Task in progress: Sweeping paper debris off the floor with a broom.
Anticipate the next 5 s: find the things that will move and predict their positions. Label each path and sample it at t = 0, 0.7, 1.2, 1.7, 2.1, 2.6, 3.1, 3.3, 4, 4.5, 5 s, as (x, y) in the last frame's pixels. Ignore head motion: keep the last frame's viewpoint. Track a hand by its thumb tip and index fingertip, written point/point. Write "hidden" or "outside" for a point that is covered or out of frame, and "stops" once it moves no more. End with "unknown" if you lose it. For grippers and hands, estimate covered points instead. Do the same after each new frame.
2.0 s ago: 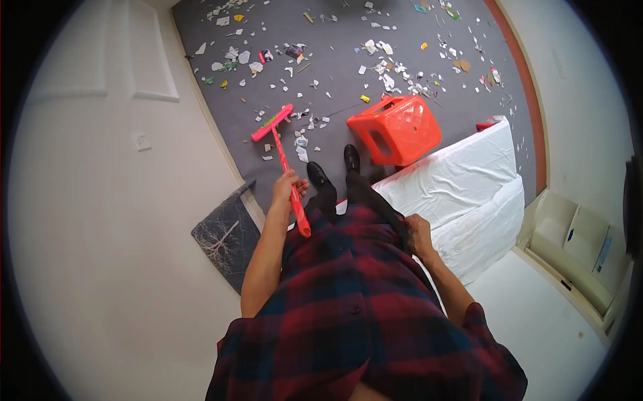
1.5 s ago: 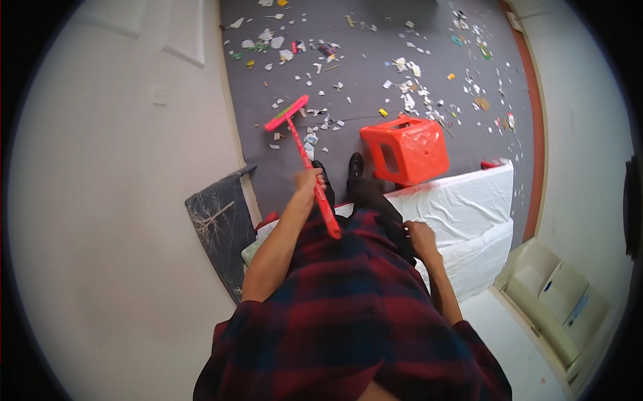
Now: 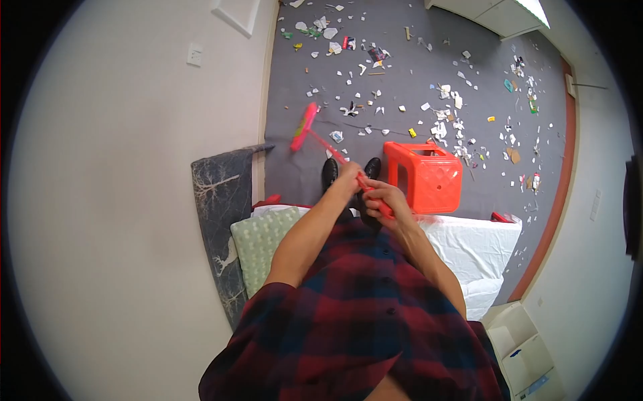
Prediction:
red and pink broom: (336, 154) (352, 163) (407, 166) (394, 173) (396, 173) (427, 161) (373, 191) (413, 176) (401, 182) (395, 173) (467, 155)
left hand: (359, 166)/(356, 166) (373, 174)/(370, 175) (425, 184)/(424, 185) (419, 181)/(417, 181) (420, 185)/(420, 187) (439, 179)/(436, 182) (405, 195)/(406, 193) (426, 192)/(425, 192) (418, 193)/(416, 193) (412, 187)/(411, 186) (473, 187)/(471, 185)
right hand: (367, 193)/(360, 182) (393, 205)/(387, 193) (434, 233)/(433, 218) (432, 227)/(421, 214) (450, 234)/(442, 219) (445, 228)/(442, 213) (433, 219)/(425, 209) (439, 237)/(436, 222) (436, 230)/(434, 217) (438, 227)/(434, 216) (463, 231)/(465, 217)

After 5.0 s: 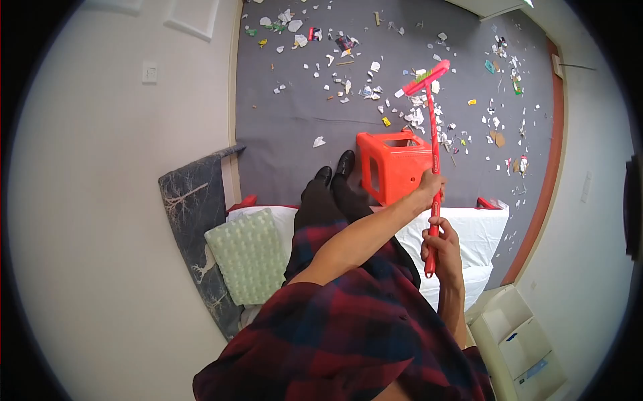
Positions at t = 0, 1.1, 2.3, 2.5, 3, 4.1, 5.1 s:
red and pink broom: (435, 148) (333, 98) (281, 86) (266, 116) (357, 99) (368, 125) (353, 91)
left hand: (445, 181)/(443, 179) (363, 123)/(359, 123) (316, 113)/(313, 111) (295, 128)/(291, 128) (378, 138)/(374, 138) (394, 151)/(392, 149) (378, 116)/(379, 115)
right hand: (428, 236)/(431, 219) (349, 149)/(352, 139) (308, 122)/(307, 116) (294, 127)/(290, 126) (360, 181)/(360, 157) (408, 181)/(402, 166) (395, 129)/(385, 116)

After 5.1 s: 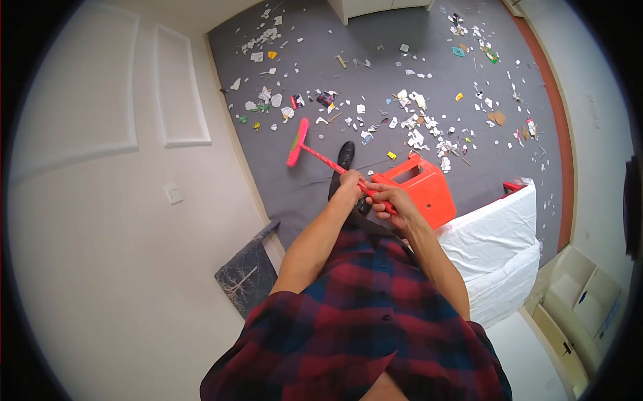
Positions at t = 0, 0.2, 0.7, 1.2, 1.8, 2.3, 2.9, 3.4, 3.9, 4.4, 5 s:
red and pink broom: (337, 168) (358, 148) (371, 118) (423, 112) (369, 172) (309, 233) (287, 196) (286, 180) (261, 219) (291, 163) (295, 155)
left hand: (368, 174)/(369, 173) (384, 161)/(384, 159) (406, 149)/(404, 149) (434, 148)/(434, 147) (354, 195)/(352, 200) (284, 232)/(273, 229) (286, 142)/(283, 144) (282, 143)/(280, 143) (277, 141)/(276, 142) (284, 136)/(283, 136) (287, 133)/(285, 133)
right hand: (376, 196)/(366, 185) (398, 177)/(387, 166) (420, 164)/(413, 154) (425, 162)/(427, 154) (326, 207)/(329, 209) (274, 226)/(278, 225) (246, 184)/(253, 187) (250, 169)/(255, 173) (245, 202)/(245, 202) (250, 157)/(256, 158) (263, 147)/(270, 149)

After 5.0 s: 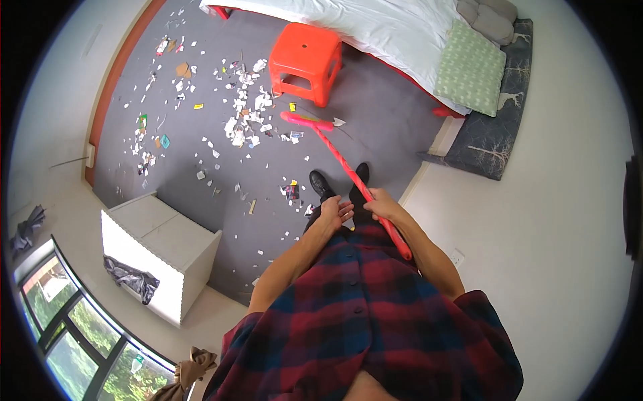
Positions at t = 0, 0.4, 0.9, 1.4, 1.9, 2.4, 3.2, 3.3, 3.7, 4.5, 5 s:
red and pink broom: (353, 175) (380, 174) (306, 169) (266, 166) (247, 139) (244, 124) (262, 92) (269, 85) (324, 67) (229, 68) (230, 82)
orange-red plastic stool: (305, 61) (305, 61) (305, 61) (305, 61) (303, 62) (319, 64) (404, 111) stops
left hand: (339, 196)/(341, 199) (344, 197)/(345, 198) (317, 189)/(329, 190) (271, 168)/(270, 173) (245, 160)/(250, 155) (236, 142)/(241, 136) (261, 105)/(259, 105) (272, 96)/(268, 99) (328, 71)/(324, 74) (245, 73)/(243, 76) (221, 97)/(219, 100)
right hand: (365, 206)/(363, 200) (376, 201)/(378, 200) (328, 204)/(328, 201) (305, 135)/(306, 139) (302, 61)/(306, 55) (321, 65)/(331, 58) (391, 128)/(395, 129) (358, 113)/(362, 121) (319, 70)/(318, 77) (236, 87)/(240, 91) (228, 107)/(229, 108)

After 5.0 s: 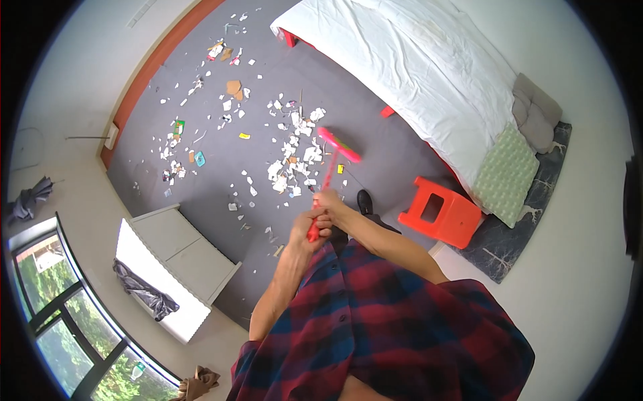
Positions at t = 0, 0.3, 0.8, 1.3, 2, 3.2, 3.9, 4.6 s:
red and pink broom: (328, 180) (268, 175) (310, 182) (323, 197) (276, 184) (348, 186) (281, 164) (358, 252)
left hand: (325, 208)/(323, 212) (296, 221)/(297, 224) (303, 207)/(303, 210) (311, 235)/(313, 235) (289, 231)/(288, 232) (330, 217)/(332, 218) (317, 212)/(326, 210) (361, 223)/(364, 226)
right hand: (313, 197)/(315, 200) (271, 204)/(274, 204) (299, 196)/(300, 198) (309, 214)/(311, 217) (269, 204)/(273, 203) (329, 200)/(331, 202) (295, 193)/(295, 188) (381, 230)/(383, 228)

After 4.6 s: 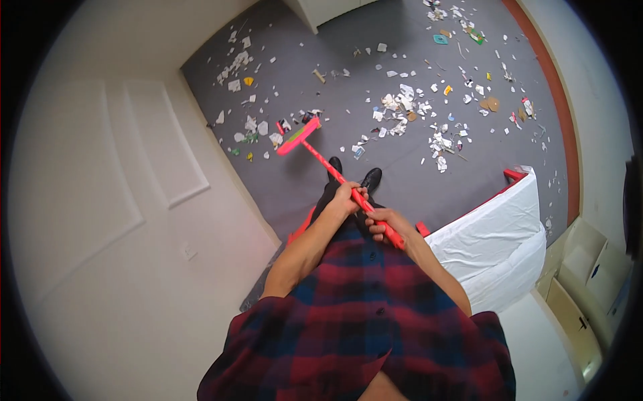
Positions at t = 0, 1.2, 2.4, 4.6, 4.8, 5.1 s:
red and pink broom: (338, 175) (343, 183) (436, 214) (425, 212) (446, 206) (388, 205)
left hand: (360, 184)/(357, 186) (375, 191)/(376, 193) (451, 230)/(450, 229) (449, 229)/(447, 230) (454, 226)/(452, 228) (415, 214)/(413, 215)
right hand: (371, 213)/(371, 215) (377, 212)/(375, 211) (448, 263)/(447, 260) (444, 256)/(443, 255) (447, 259)/(447, 257) (424, 253)/(420, 247)

